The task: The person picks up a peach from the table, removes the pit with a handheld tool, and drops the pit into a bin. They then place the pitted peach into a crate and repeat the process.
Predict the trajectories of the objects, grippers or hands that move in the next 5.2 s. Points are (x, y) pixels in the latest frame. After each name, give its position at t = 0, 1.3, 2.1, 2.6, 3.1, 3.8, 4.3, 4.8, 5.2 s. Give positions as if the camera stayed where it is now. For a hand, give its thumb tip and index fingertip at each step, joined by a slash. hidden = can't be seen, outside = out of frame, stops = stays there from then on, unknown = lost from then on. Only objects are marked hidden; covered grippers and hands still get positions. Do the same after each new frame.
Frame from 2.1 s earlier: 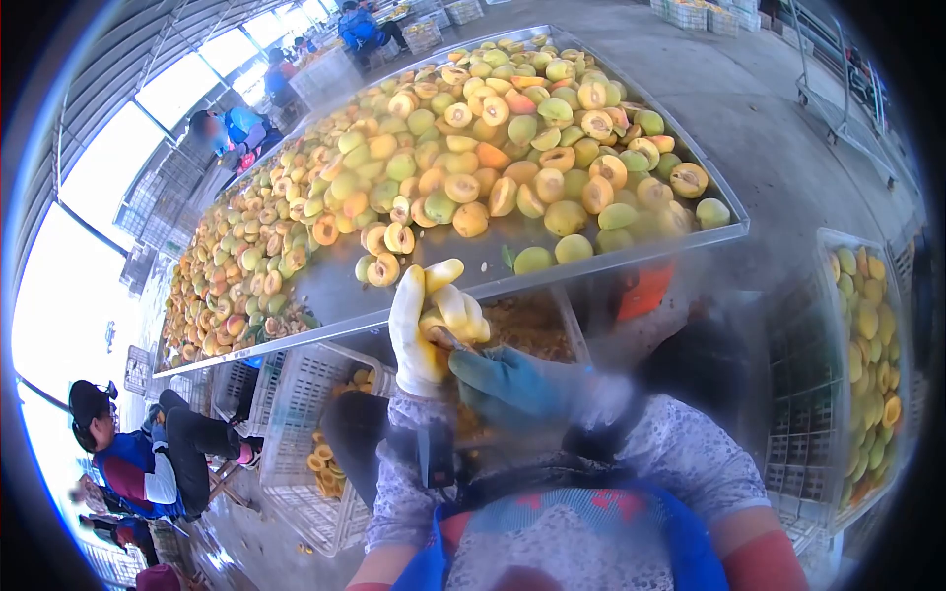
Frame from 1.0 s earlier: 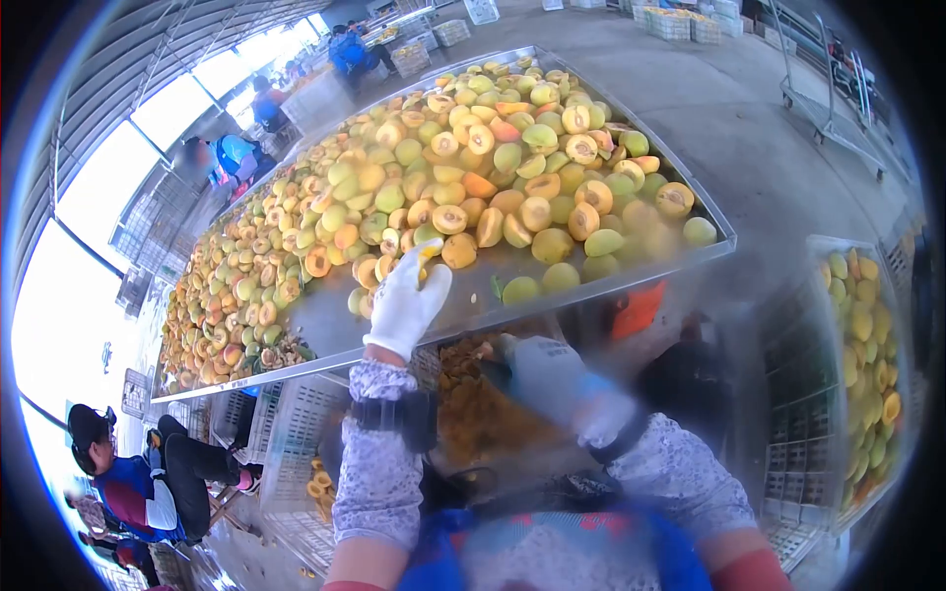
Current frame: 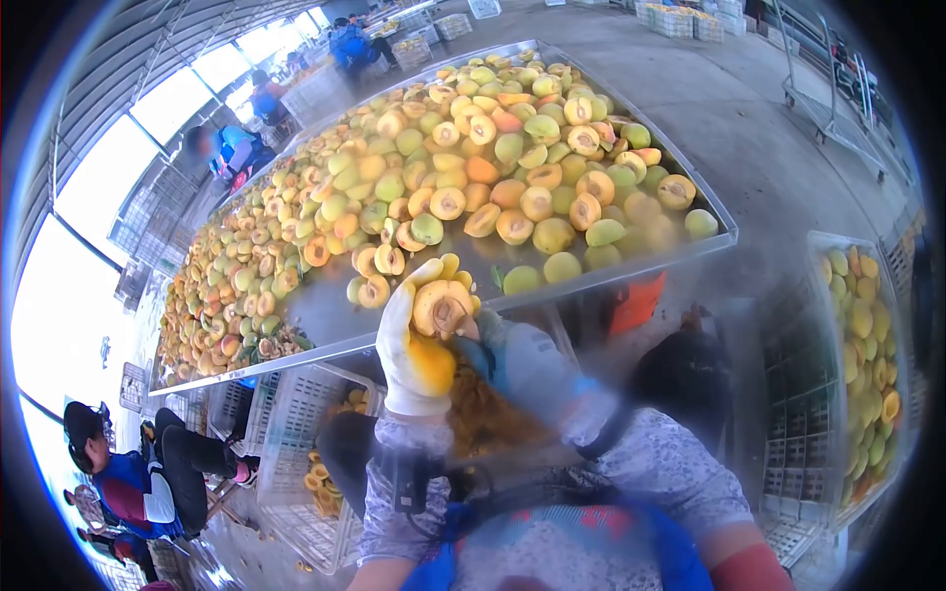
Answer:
metal pitting tool: (464, 327) (442, 369) (490, 391) (461, 372) (452, 336) (450, 342) (442, 364) stops
orange-yellow peach half: (442, 309) (435, 350) (376, 335) (267, 324) hidden hidden hidden hidden hidden
yellow peach half: (374, 291) (374, 291) (374, 291) (374, 291) (381, 289) (427, 329) (423, 346) stops
left hand: (396, 289)/(429, 264) (403, 306)/(439, 324) (330, 306)/(359, 295) (287, 313)/(269, 304) (371, 277)/(368, 261) (388, 299)/(416, 279) (391, 313)/(416, 295) (397, 321)/(419, 302) (386, 324)/(406, 298)
right hand: (463, 343)/(470, 324) (441, 391)/(443, 419) (489, 395)/(500, 388) (461, 381)/(476, 375) (450, 348)/(459, 342) (443, 355)/(452, 344) (432, 376)/(432, 369) (434, 380)/(434, 374) (440, 375)/(448, 366)

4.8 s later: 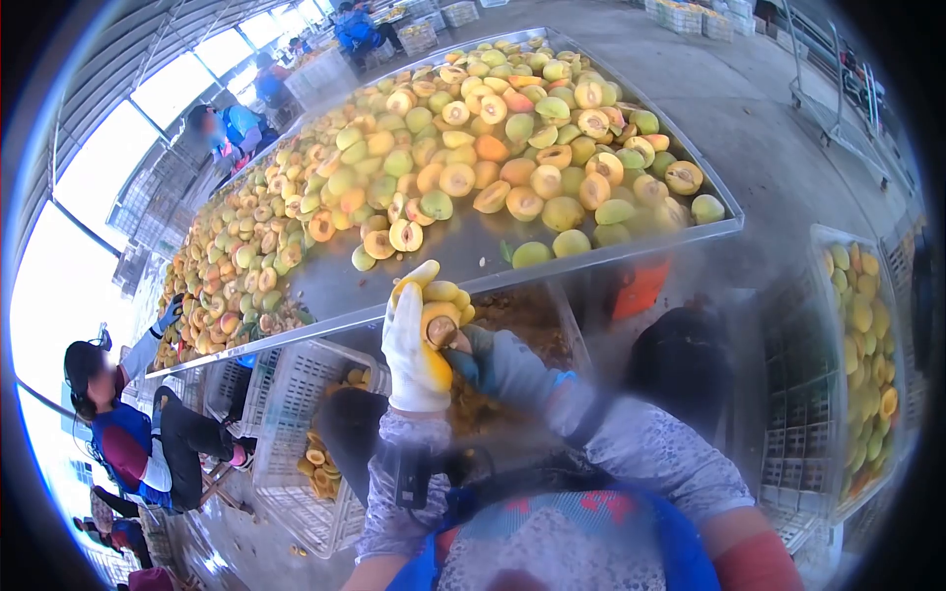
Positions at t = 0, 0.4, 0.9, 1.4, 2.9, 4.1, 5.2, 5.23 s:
metal pitting tool: (455, 340) (456, 336) (457, 346) (455, 350) (459, 357) (494, 356) (460, 300) (458, 299)
yellow peach half: (439, 324) (436, 320) (442, 329) (440, 332) (456, 342) (384, 326) hidden hidden
yellow peach half: (405, 235) (405, 235) (405, 235) (405, 235) (405, 235) (405, 235) (415, 259) (424, 266)
left hand: (408, 287)/(430, 270) (396, 290)/(417, 266) (410, 295)/(433, 274) (409, 298)/(434, 278) (408, 286)/(461, 299) (347, 283)/(379, 270) (390, 237)/(401, 225) (393, 241)/(410, 229)
right hand: (443, 350)/(442, 345) (449, 345)/(456, 338) (447, 358)/(445, 353) (444, 360)/(442, 368) (456, 375)/(460, 413) (488, 365)/(494, 363) (450, 313)/(463, 305) (450, 315)/(463, 306)

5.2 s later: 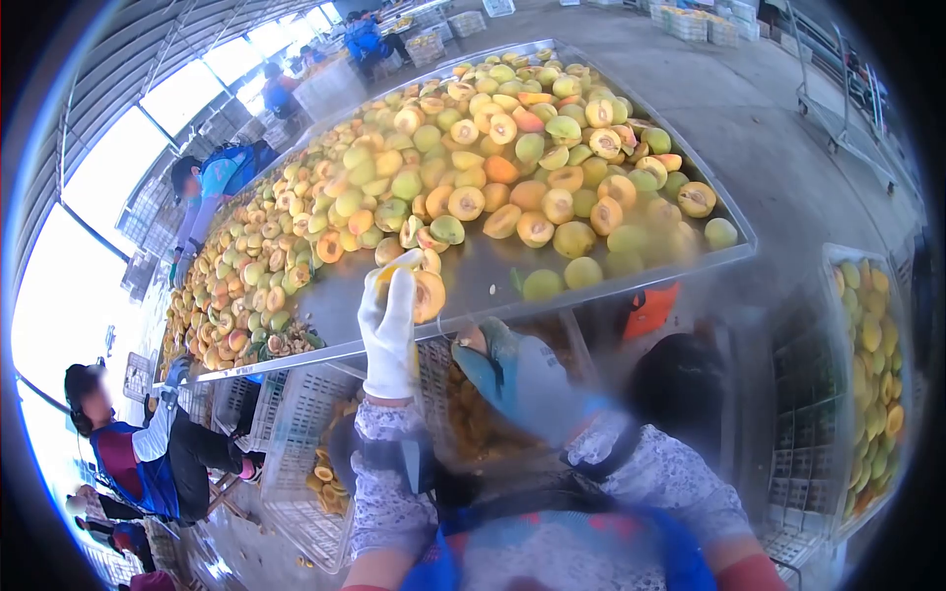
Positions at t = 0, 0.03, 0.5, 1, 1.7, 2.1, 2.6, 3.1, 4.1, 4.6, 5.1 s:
metal pitting tool: (470, 337) (469, 336) (480, 352) (474, 374) (463, 380) (484, 399) (483, 393) (477, 336) (462, 381) (462, 384) (468, 392)
yellow peach half: (424, 295) (433, 303) (459, 338) (460, 358) (463, 367) (392, 352) hidden hidden hidden hidden hidden
yellow peach half: (426, 268) (426, 268) (426, 268) (426, 268) (426, 268) (426, 268) (426, 268) (449, 315) (444, 363) (444, 365) (454, 372)
left hand: (398, 272)/(409, 257) (402, 277)/(419, 262) (417, 300)/(460, 295) (418, 313)/(464, 319) (420, 314)/(465, 343) (346, 320)/(382, 307) (372, 272)/(344, 262) (431, 277)/(452, 276) (403, 324)/(440, 308) (404, 328)/(440, 310) (420, 321)/(465, 316)
right hand: (461, 351)/(474, 342) (460, 353)/(473, 342) (477, 368)/(489, 361) (468, 387)/(471, 382) (469, 403)/(473, 442) (489, 416)/(499, 404) (484, 413)/(495, 398) (473, 350)/(485, 341) (454, 393)/(459, 391) (452, 399)/(448, 419) (463, 403)/(471, 408)

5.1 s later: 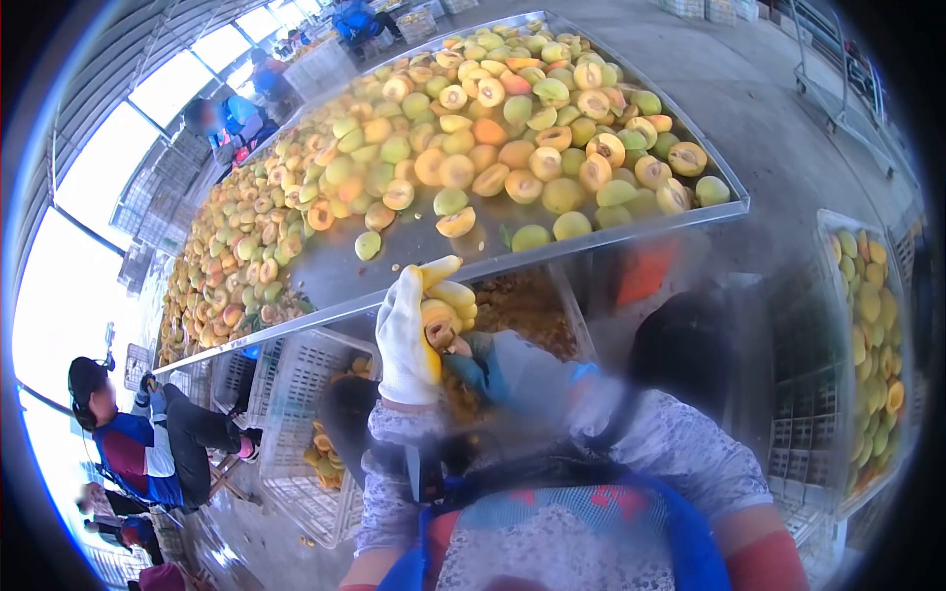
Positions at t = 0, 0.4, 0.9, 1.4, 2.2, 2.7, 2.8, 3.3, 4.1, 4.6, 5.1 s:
metal pitting tool: (455, 344) (452, 345) (452, 357) (443, 354) (499, 327) (501, 268) (492, 264) (467, 311) (460, 335) (457, 341) (444, 347)
orange-yellow peach half: (457, 223) (457, 223) (457, 223) (457, 223) (457, 223) (468, 268) (457, 277) (444, 296) (445, 316) (442, 318) (445, 328)
left hand: (404, 268)/(450, 265) (396, 275)/(442, 262) (420, 279)/(466, 281) (411, 287)/(461, 281) (433, 206)/(404, 210) (456, 241)/(462, 226) (455, 254)/(461, 238) (395, 256)/(442, 250) (413, 263)/(456, 261) (402, 274)/(438, 255) (409, 277)/(454, 260)
right hand: (449, 354)/(459, 362) (443, 353)/(450, 383) (444, 367)/(459, 404) (449, 383)/(456, 411) (499, 337)/(512, 334) (492, 279)/(491, 288) (484, 279)/(482, 286) (466, 320)/(477, 313) (457, 348)/(469, 348) (447, 347)/(443, 380) (450, 367)/(464, 412)

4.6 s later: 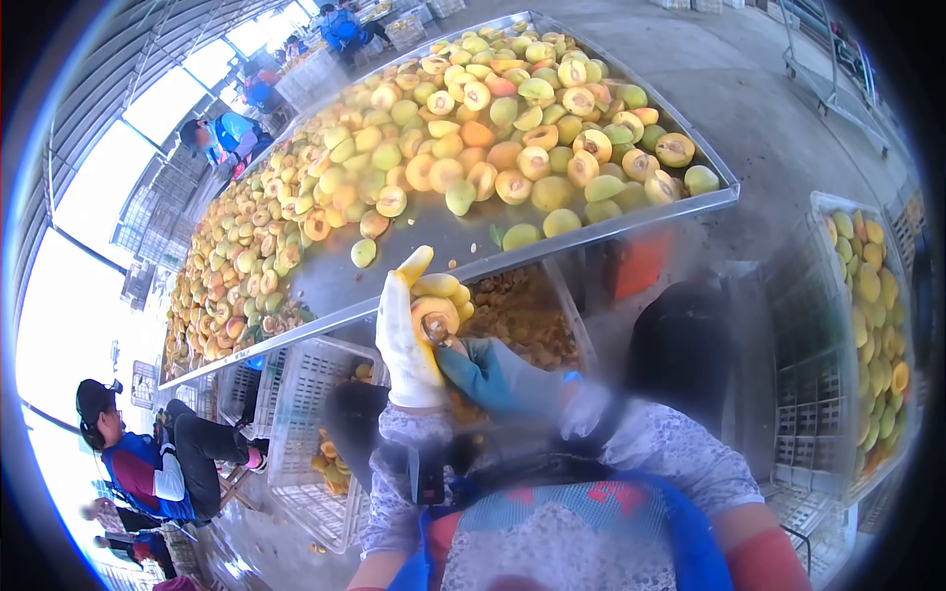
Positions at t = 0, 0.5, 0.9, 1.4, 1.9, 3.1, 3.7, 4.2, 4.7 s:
metal pitting tool: (449, 341) (438, 347) (481, 340) (477, 313) (436, 301) (438, 324) (447, 334) (433, 332) (468, 361)
orange-yellow peach half: (435, 319) (438, 329) (308, 354) hidden hidden hidden hidden hidden hidden
small green peach half: (364, 253) (364, 253) (364, 253) (364, 253) (391, 281) (419, 304) (430, 313) (428, 315) (351, 314)
left hand: (392, 278)/(428, 258) (400, 281)/(443, 263) (266, 327)/(286, 306) (359, 235)/(332, 229) (359, 243)/(404, 249) (356, 285)/(404, 241) (403, 259)/(454, 254) (392, 264)/(444, 246) (303, 279)/(340, 252)
right hand: (439, 347)/(438, 381) (444, 367)/(460, 411) (481, 349)/(491, 342) (479, 326)/(488, 318) (439, 313)/(449, 303) (431, 329)/(421, 348) (437, 344)/(444, 373) (436, 354)/(458, 397) (462, 373)/(488, 371)

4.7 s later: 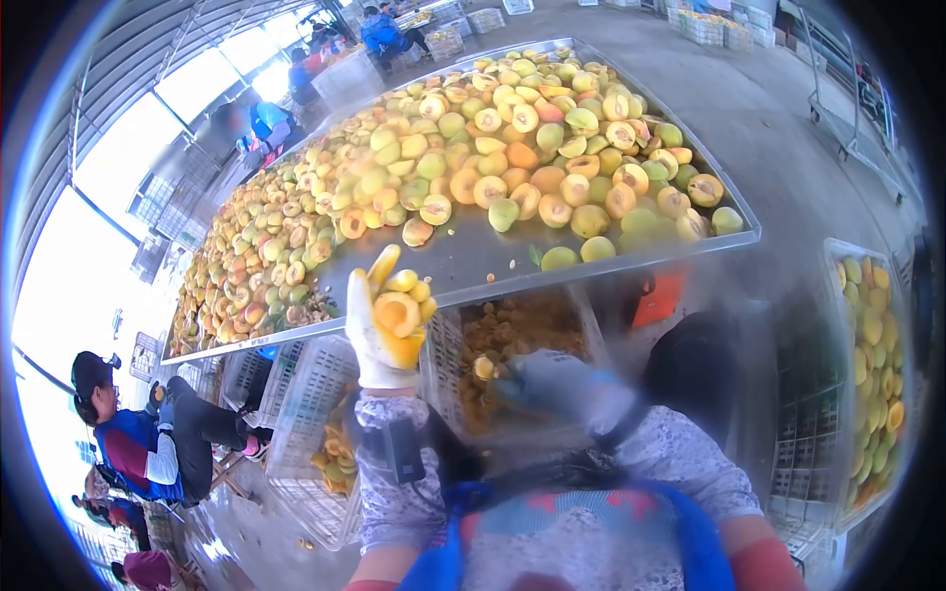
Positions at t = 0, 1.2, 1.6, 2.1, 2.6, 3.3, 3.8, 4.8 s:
metal pitting tool: (500, 371) (546, 272) (507, 289) (497, 305) (489, 305) (518, 362) (502, 350) (628, 217)
green peach half with leaf: (559, 260) (503, 243) (492, 271) (485, 280) (490, 287) (452, 290) (275, 320) hidden
pale green peach half: (503, 214) (503, 214) (503, 214) (503, 214) (503, 214) (503, 214) (503, 214) (573, 235)
left hand: (354, 272)/(392, 251) (470, 207)/(508, 210) (443, 239)/(486, 231) (440, 240)/(484, 232) (452, 239)/(500, 243) (410, 254)/(445, 239) (291, 305)/(283, 301) (593, 245)/(577, 231)
right hand: (494, 382)/(516, 382) (541, 285)/(551, 281) (495, 297)/(488, 300) (490, 313)/(486, 321) (483, 325)/(500, 366) (511, 370)/(532, 371) (504, 360)/(520, 351) (609, 228)/(602, 245)

